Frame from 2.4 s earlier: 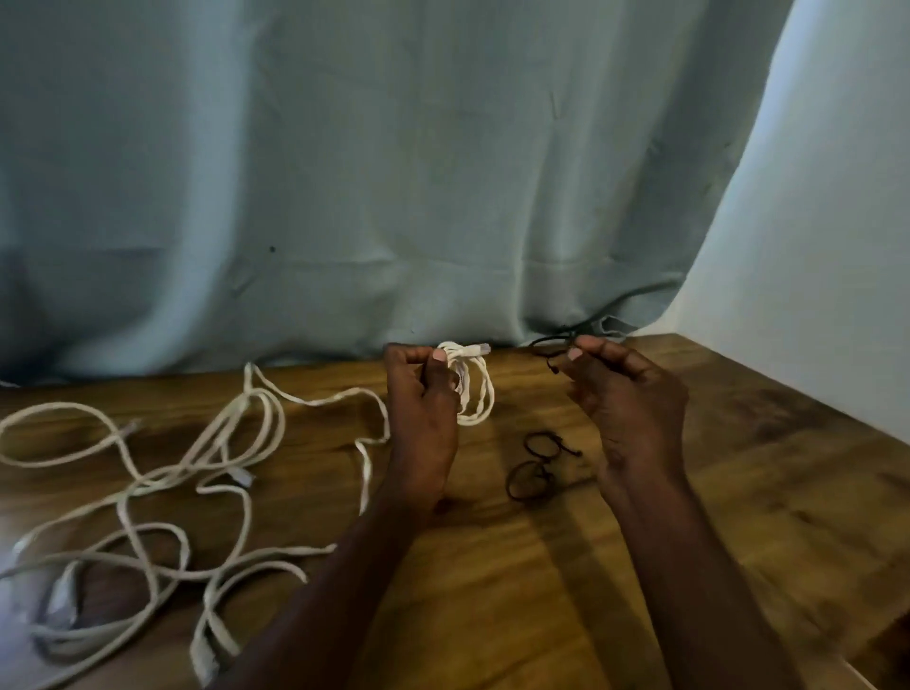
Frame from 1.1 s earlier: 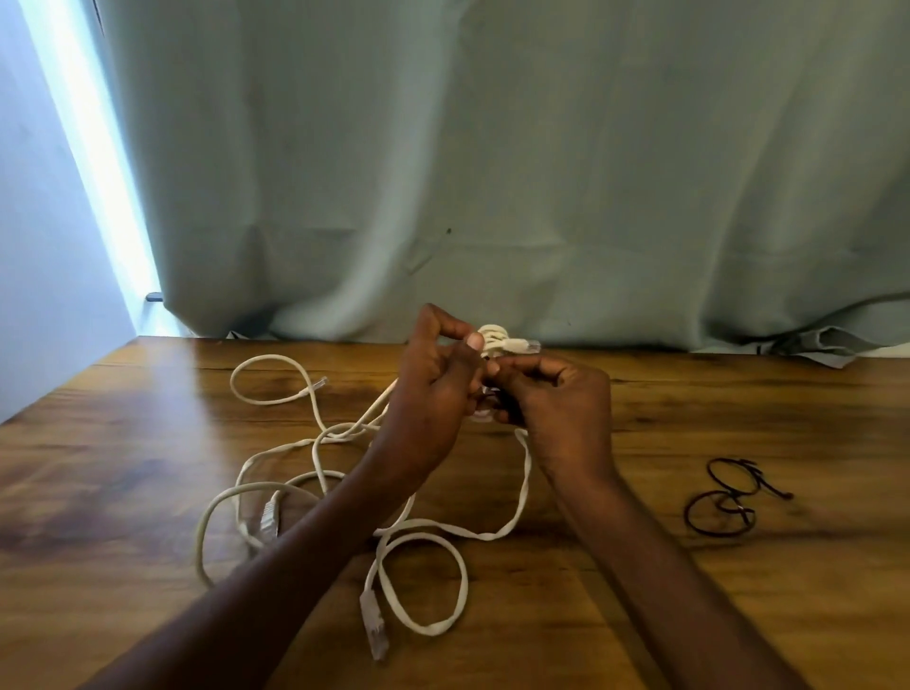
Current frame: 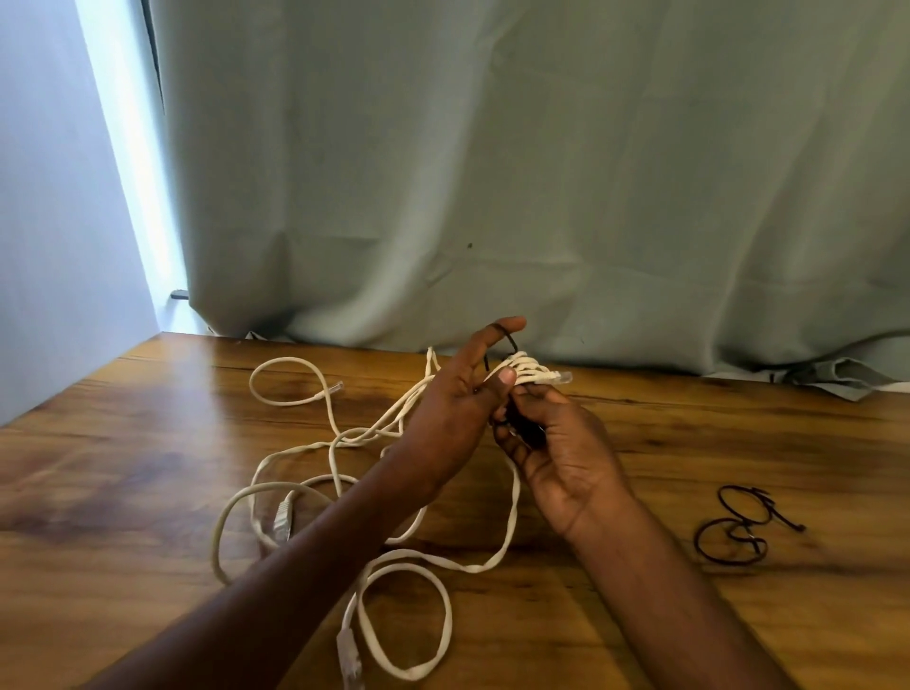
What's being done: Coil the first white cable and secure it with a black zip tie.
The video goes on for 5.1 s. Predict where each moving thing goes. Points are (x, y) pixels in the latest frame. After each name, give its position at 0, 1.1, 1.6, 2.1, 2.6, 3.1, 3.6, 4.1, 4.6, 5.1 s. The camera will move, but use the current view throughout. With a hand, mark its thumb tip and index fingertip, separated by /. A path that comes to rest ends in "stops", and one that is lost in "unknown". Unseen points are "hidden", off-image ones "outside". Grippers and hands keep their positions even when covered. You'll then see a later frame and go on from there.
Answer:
coiled white cable: (523, 384) (506, 403) (452, 373) (483, 405) (492, 417) (512, 457) (502, 461) (518, 457) stops
black zip tie: (500, 361) (490, 350) (452, 358) (490, 385) (501, 382) (529, 397) (520, 401) (518, 406) (530, 404) (530, 403)
left hand: (510, 371)/(522, 320) (501, 364)/(527, 368) (426, 337)/(439, 324) (470, 350)/(486, 347) (481, 351)/(497, 361) (507, 413)/(534, 408) (512, 409)/(529, 419) (528, 412)/(528, 395) (516, 390)/(531, 395) (520, 394)/(533, 397)
right hand: (511, 394)/(501, 375) (514, 382)/(519, 374) (533, 369)/(536, 379) (561, 350)/(567, 357) (539, 350)/(546, 341) (535, 356)/(513, 338) (538, 371)/(532, 347) (543, 386)/(543, 366) (550, 376)/(549, 363) (557, 376)/(548, 367)

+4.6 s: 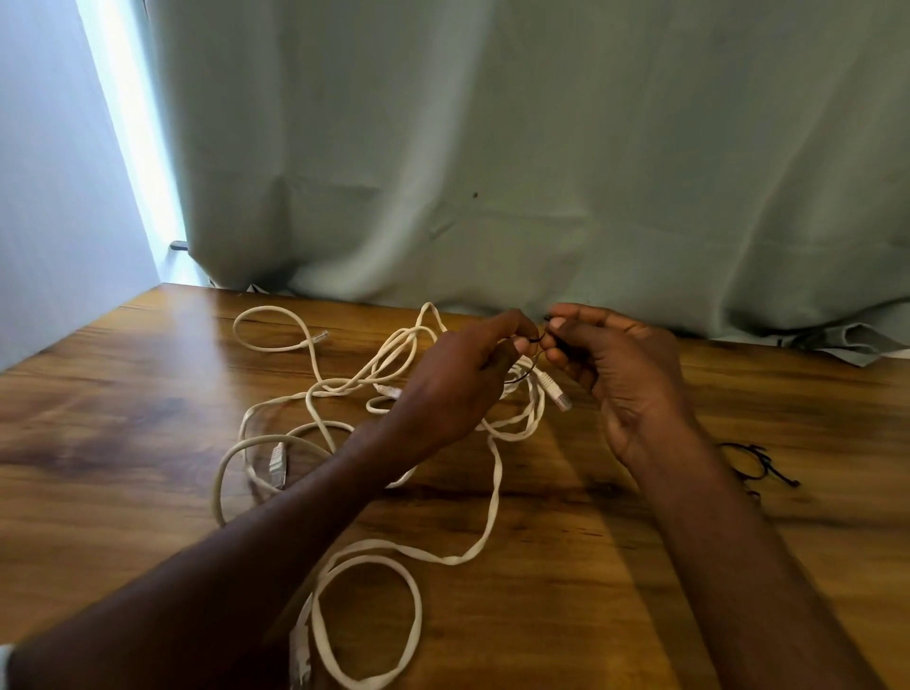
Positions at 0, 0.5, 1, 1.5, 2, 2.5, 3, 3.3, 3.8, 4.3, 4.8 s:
coiled white cable: (518, 400) (516, 403) (513, 402) (512, 400) (523, 396) (502, 376) (494, 345) (503, 347) (508, 351) (502, 351) (508, 338)
black zip tie: (532, 356) (532, 356) (530, 348) (526, 339) (530, 350) (526, 311) (505, 346) (506, 335) (502, 329) (495, 329) (511, 322)
left hand: (519, 342)/(533, 347) (522, 346)/(535, 349) (517, 344)/(530, 347) (514, 344)/(519, 344) (523, 332)/(531, 332) (499, 323)/(505, 324) (472, 294)/(485, 309) (500, 319)/(500, 308) (512, 331)/(504, 305) (495, 329)/(489, 306) (491, 315)/(497, 292)
right hand: (554, 328)/(553, 315) (560, 328)/(551, 319) (559, 332)/(549, 327) (531, 350)/(535, 319) (538, 327)/(543, 319) (606, 272)/(595, 265) (548, 323)/(538, 324) (528, 343)/(525, 337) (519, 337)/(508, 321) (510, 338)/(505, 353) (529, 325)/(525, 319)

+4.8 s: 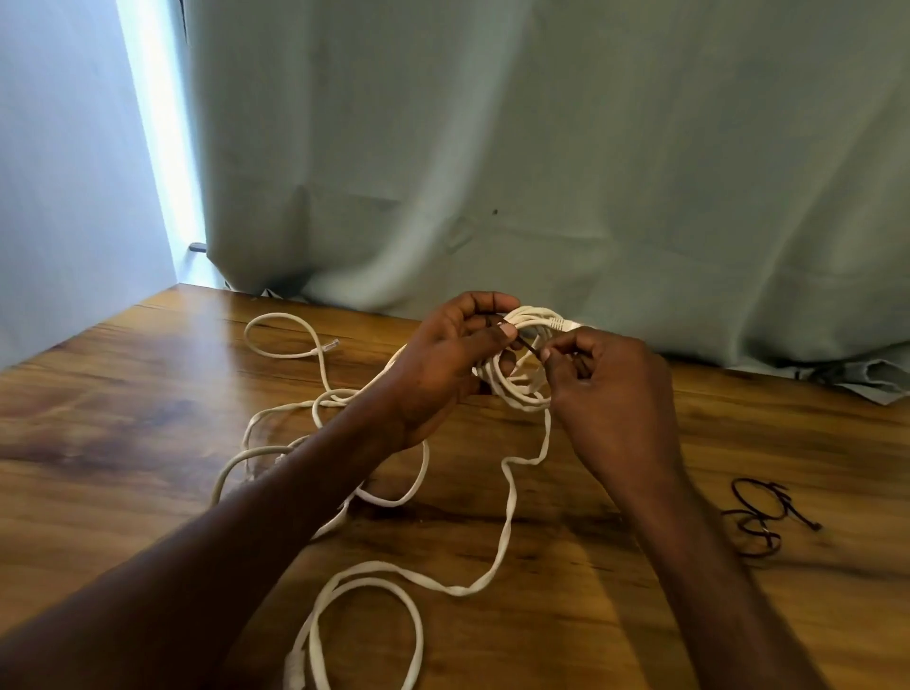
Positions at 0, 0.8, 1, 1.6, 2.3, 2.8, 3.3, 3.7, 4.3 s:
coiled white cable: (523, 359) (501, 370) (506, 373) (521, 377) (536, 407) (575, 442) (568, 429) (552, 416) (513, 391)
black zip tie: (528, 343) (507, 352) (505, 350) (521, 354) (559, 356) (580, 392) (561, 383) (537, 380) (526, 364)
left hand: (507, 334)/(514, 311) (498, 345)/(511, 331) (499, 350)/(514, 331) (525, 373)/(523, 334) (511, 391)/(547, 347) (558, 417)/(579, 385) (543, 404)/(580, 366) (530, 398)/(548, 362) (516, 359)/(525, 343)
right hand: (546, 346)/(541, 340) (523, 349)/(516, 351) (523, 357)/(525, 357) (543, 367)/(545, 369) (587, 327)/(566, 314) (585, 354)/(578, 353) (571, 388)/(571, 402) (596, 328)/(588, 345) (527, 371)/(547, 363)

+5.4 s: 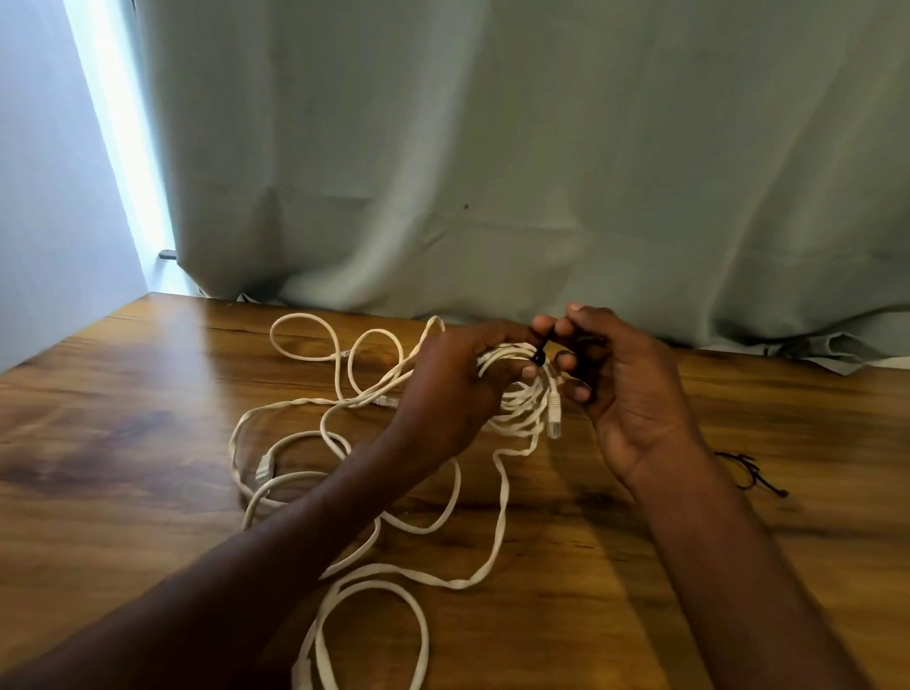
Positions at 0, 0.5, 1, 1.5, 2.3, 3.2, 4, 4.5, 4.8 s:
coiled white cable: (518, 390) (534, 399) (494, 371) (479, 378) (510, 393) (503, 387) (500, 366) (502, 366) (512, 360)
black zip tie: (540, 353) (553, 364) (493, 339) (487, 354) (529, 354) (509, 347) (503, 329) (511, 329) (512, 345)
left hand: (524, 364)/(535, 343) (538, 366)/(549, 344) (478, 338)/(488, 331) (476, 342)/(486, 348) (523, 375)/(516, 357) (501, 356)/(512, 341) (495, 339)/(478, 329) (492, 327)/(502, 341) (504, 353)/(505, 315)
right hand: (571, 311)/(558, 329) (547, 350)/(535, 353) (543, 325)/(527, 314) (502, 364)/(495, 335) (542, 337)/(545, 328) (522, 342)/(511, 346) (517, 340)/(523, 321) (525, 342)/(528, 322) (530, 343)/(527, 323)

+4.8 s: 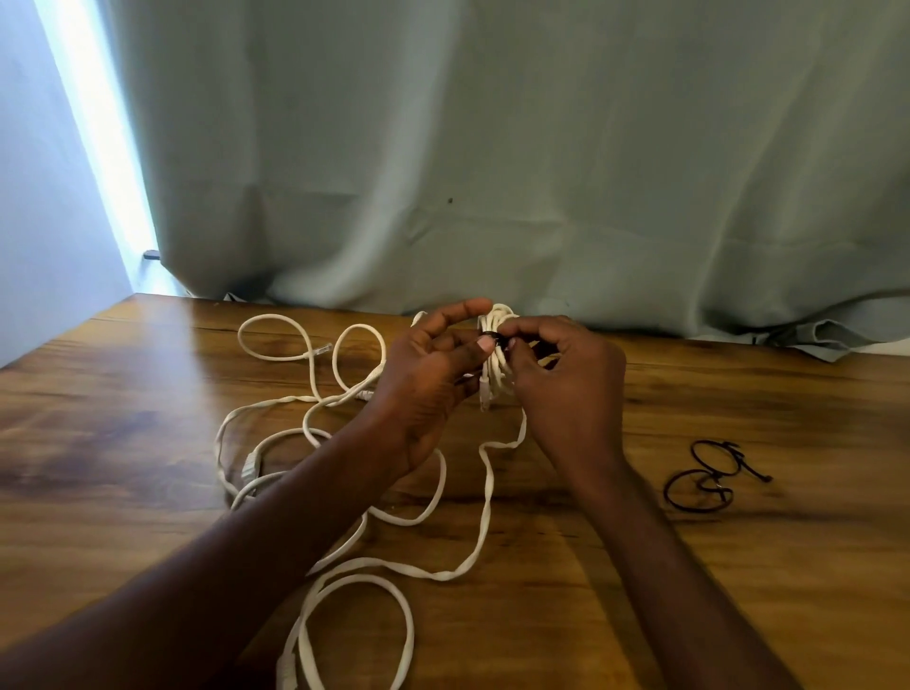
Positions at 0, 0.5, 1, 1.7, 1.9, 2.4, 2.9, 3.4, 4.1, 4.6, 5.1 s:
coiled white cable: (496, 353) (495, 318) (474, 326) (444, 321) (448, 319) (449, 327) stops
black zip tie: (496, 339) (491, 339) (478, 335) (461, 329) (462, 330) (465, 335) (473, 344) (473, 339) (477, 341) (486, 345) (477, 339)
left hand: (488, 346)/(489, 308) (484, 350)/(466, 305) (475, 345)/(468, 325) (456, 329)/(428, 304) (452, 329)/(426, 305) (457, 335)/(428, 311) (466, 345)/(439, 325) (465, 343)/(438, 323) (469, 345)/(442, 323) (483, 348)/(451, 319) (472, 345)/(443, 321)
right hand: (514, 336)/(511, 316) (502, 336)/(508, 326) (501, 346)/(503, 335) (468, 346)/(467, 341) (491, 338)/(489, 330) (486, 348)/(490, 337) (480, 356)/(485, 347) (490, 359)/(493, 332) (489, 358)/(496, 340) (489, 349)/(495, 348) (484, 346)/(499, 337)

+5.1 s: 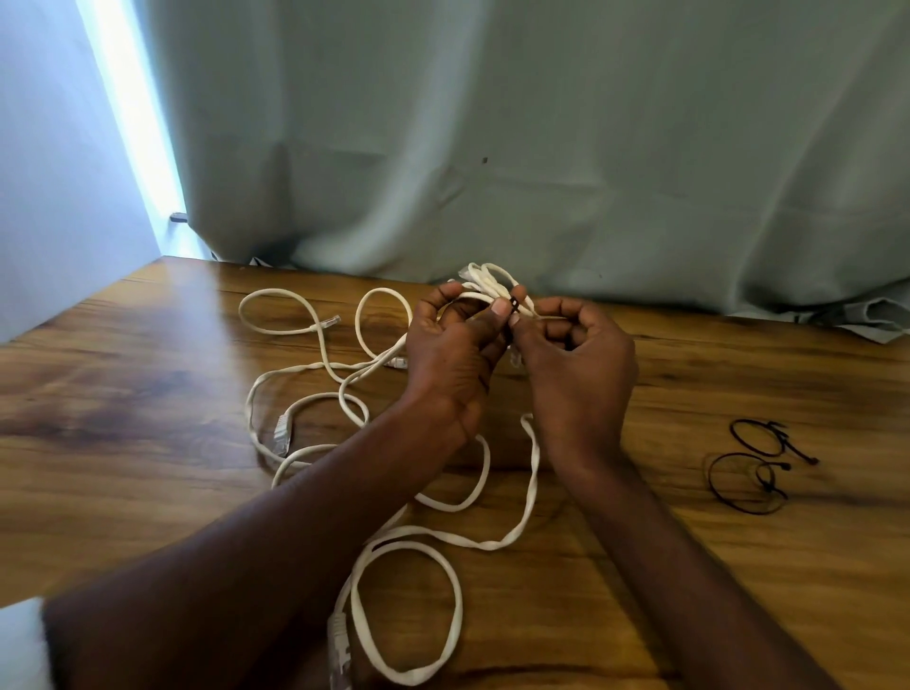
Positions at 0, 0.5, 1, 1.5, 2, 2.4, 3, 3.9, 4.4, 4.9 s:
coiled white cable: (491, 294) (496, 294) (487, 294) (493, 294) (485, 298) (501, 297) (488, 298) (501, 300) (511, 305) (510, 309)
left hand: (508, 312)/(476, 287) (514, 316)/(480, 288) (507, 310)/(474, 285) (515, 311)/(482, 287) (505, 310)/(470, 290) (526, 321)/(490, 289) (511, 312)/(478, 290) (514, 310)/(488, 286) (516, 307)/(498, 283) (518, 309)/(510, 292)

